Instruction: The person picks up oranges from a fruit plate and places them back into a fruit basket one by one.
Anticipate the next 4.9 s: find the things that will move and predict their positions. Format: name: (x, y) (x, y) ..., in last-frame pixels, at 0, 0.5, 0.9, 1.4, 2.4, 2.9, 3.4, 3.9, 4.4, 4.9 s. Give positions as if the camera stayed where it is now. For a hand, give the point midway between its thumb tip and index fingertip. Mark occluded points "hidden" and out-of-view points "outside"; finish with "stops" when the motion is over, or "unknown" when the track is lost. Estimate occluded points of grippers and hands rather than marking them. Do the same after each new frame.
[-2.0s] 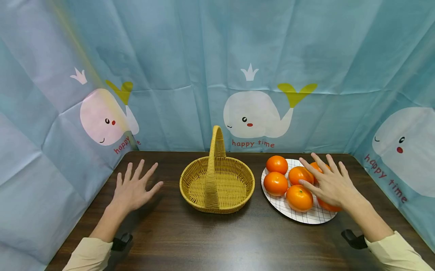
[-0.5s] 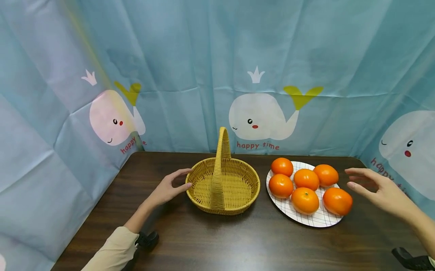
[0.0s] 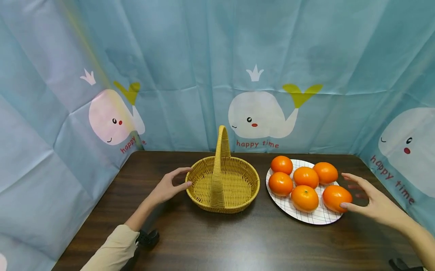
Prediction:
orange: (337, 199) (337, 199) (340, 197) (341, 184) (296, 168) (272, 169) (258, 170) (247, 179) (240, 185) (202, 186)
right hand: (341, 190) (334, 198) (335, 198) (338, 183) (294, 167) (269, 168) (254, 170) (242, 181) (244, 183) (263, 178)

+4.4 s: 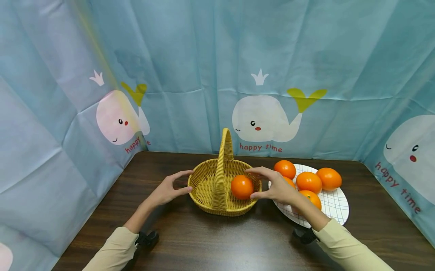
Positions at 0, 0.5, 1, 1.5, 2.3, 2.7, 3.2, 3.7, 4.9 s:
orange: (242, 187) (204, 187) stops
orange: (329, 179) (329, 179) (329, 179) (329, 179) (329, 179) (329, 180) (333, 178) (340, 173) (303, 167)
right hand: (246, 186) (265, 181) (293, 176) (327, 176) (337, 175) (325, 178) (331, 178) (339, 173) (304, 166)

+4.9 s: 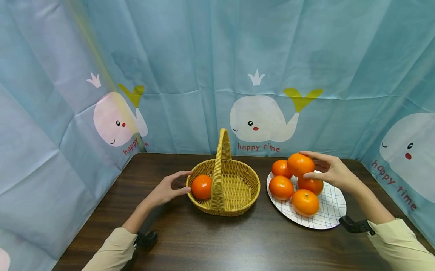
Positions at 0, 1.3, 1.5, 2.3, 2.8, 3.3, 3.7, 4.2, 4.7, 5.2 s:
orange: (300, 166) (258, 170) (252, 174) (245, 183) (232, 197) stops
right hand: (301, 165) (256, 170) (250, 173) (240, 186) (262, 178) (292, 171) (305, 173) (313, 175) (310, 174) (308, 178)

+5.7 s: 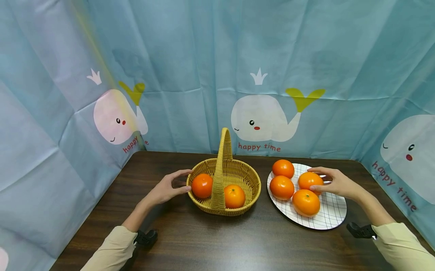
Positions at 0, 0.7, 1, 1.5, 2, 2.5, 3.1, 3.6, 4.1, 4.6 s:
orange: (311, 183) (318, 176) (317, 173) (307, 169) (294, 166) (286, 165) (270, 165) (256, 167) (249, 172) (245, 176)
right hand: (307, 181) (315, 173) (315, 170) (305, 165) (292, 163) (283, 162) (267, 163) (253, 166) (245, 171) (240, 176)

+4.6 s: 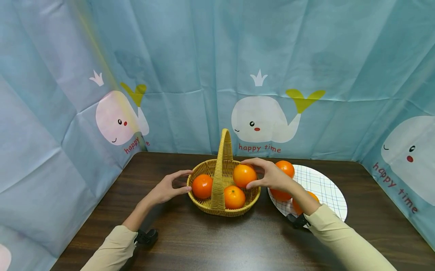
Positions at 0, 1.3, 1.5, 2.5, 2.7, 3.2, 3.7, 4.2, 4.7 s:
orange: (245, 176) (226, 176) stops
orange: (306, 203) (306, 203) (306, 203) (306, 203) (306, 203) (306, 203) (306, 204) (309, 200) (315, 188)
right hand: (240, 176) (264, 170) (272, 170) (298, 176) (301, 179) (305, 188) (303, 200) (306, 199) (312, 186)

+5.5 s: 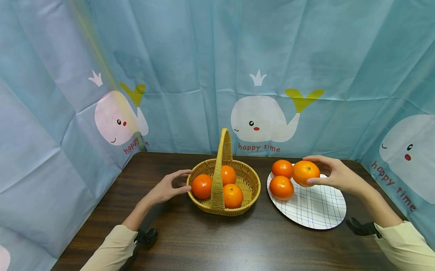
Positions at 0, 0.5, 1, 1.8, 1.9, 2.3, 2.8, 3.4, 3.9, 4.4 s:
orange: (306, 173) (294, 169) (281, 167) (259, 172) (256, 172) (250, 176) (242, 183) stops
right hand: (304, 172) (292, 167) (278, 165) (255, 170) (252, 172) (246, 175) (248, 175) (269, 176) (285, 176) (294, 172)

